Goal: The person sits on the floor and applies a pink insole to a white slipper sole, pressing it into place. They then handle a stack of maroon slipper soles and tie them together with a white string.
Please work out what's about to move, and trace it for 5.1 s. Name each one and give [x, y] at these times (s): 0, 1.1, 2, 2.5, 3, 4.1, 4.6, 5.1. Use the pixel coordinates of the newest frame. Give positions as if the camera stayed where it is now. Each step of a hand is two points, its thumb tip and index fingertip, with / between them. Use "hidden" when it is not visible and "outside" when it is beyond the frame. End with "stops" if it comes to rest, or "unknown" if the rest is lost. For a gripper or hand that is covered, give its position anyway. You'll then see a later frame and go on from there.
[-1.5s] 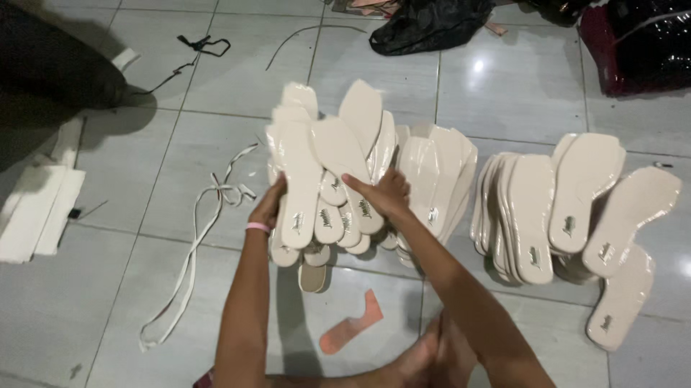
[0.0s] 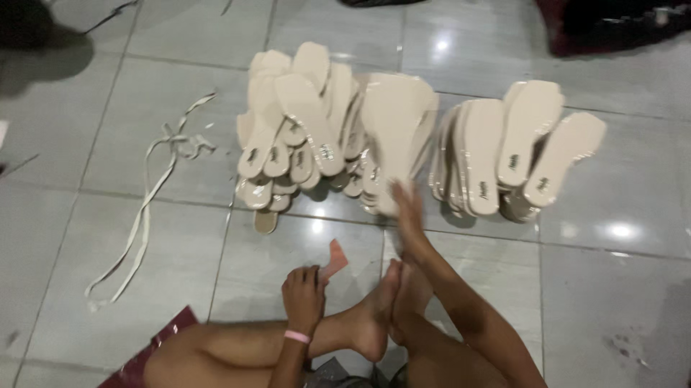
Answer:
single white slipper sole: [397, 140] [429, 135] stops
pink insole piece: [330, 266] [519, 329] [593, 238] [567, 175] [585, 166] stops
stack of maroon slipper soles: outside outside outside outside outside [683, 282] [543, 259] [528, 249]
white tying string: hidden outside outside outside outside [625, 251] [508, 252] [502, 252]
left hand: [326, 281]/[314, 264] [519, 333]/[522, 323] [606, 91]/[603, 88] [645, 194]/[651, 185] [569, 249]/[575, 234] [622, 273]/[632, 245] [495, 257]/[494, 249] [488, 255]/[490, 256]
right hand: [400, 190]/[402, 184] [534, 373]/[539, 362] [596, 243]/[596, 250] [584, 209]/[600, 201] outside [642, 260]/[630, 259] [511, 251]/[512, 248] [496, 263]/[505, 261]

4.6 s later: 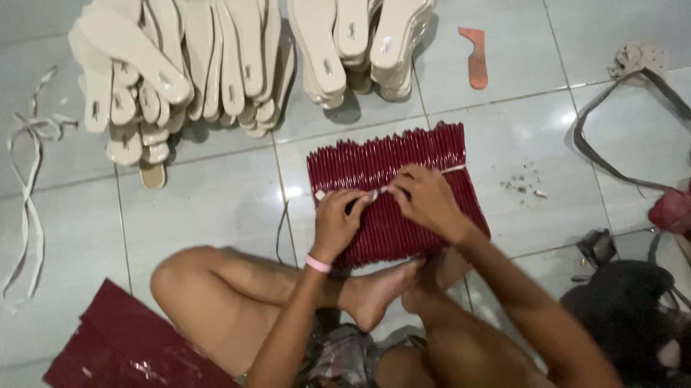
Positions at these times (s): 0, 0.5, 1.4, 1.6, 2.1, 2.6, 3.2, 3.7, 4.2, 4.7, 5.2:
stack of maroon slipper soles: [394, 194] [385, 184] [385, 192] [383, 195] [383, 195] [384, 194] [386, 195] [389, 193] [393, 187] [395, 190] [373, 196]
left hand: [372, 201]/[372, 191] [366, 200]/[370, 200] [371, 219]/[370, 201] [365, 198]/[365, 194] [370, 196]/[373, 188] [367, 208]/[367, 201] [374, 207]/[371, 203] [363, 201]/[360, 194] [375, 200]/[368, 197] stops
right hand: [391, 188]/[393, 184] [383, 206]/[388, 203] [386, 196]/[385, 195] [386, 198]/[387, 188] [378, 202]/[381, 192] [384, 206]/[386, 203] [384, 204]/[389, 198] [382, 208]/[387, 201] [381, 210]/[385, 201] [380, 207]/[388, 200] [376, 208]/[382, 197]

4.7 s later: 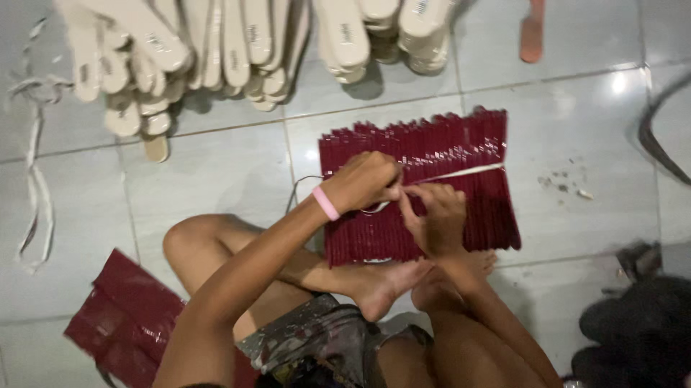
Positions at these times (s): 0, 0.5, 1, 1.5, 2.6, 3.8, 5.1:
stack of maroon slipper soles: [418, 186] [412, 187] [409, 188] [418, 189] [412, 187] [460, 299] [421, 152]
white tying string: [401, 188] [403, 184] [401, 185] [401, 192] [398, 191] hidden [398, 168]
left hand: [396, 192]/[388, 184] [395, 187]/[390, 183] [400, 196]/[389, 189] [400, 197]/[401, 187] [389, 200]/[392, 184] [402, 237]/[402, 231] [394, 168]/[391, 163]
right hand: [401, 195]/[410, 188] [397, 195]/[405, 184] [399, 194]/[401, 188] [524, 208]/[540, 198] [401, 198]/[399, 194] [455, 291]/[457, 285] [401, 175]/[398, 170]

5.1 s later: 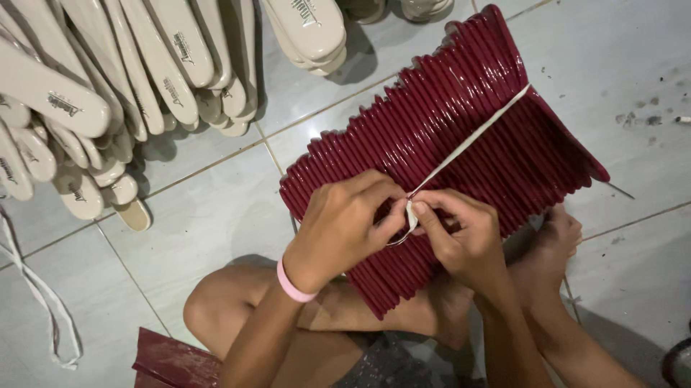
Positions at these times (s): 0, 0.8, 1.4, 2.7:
stack of maroon slipper soles: [437, 167] [432, 167] [426, 169] [417, 179]
white tying string: [410, 200] [405, 195] [402, 188] [397, 201]
left hand: [402, 209]/[397, 200] [397, 204]/[396, 191] [398, 200]/[382, 187] [393, 208]/[378, 202]
right hand: [416, 205]/[410, 196] [415, 199]/[420, 188] [405, 203]/[414, 191] [403, 215]/[402, 196]

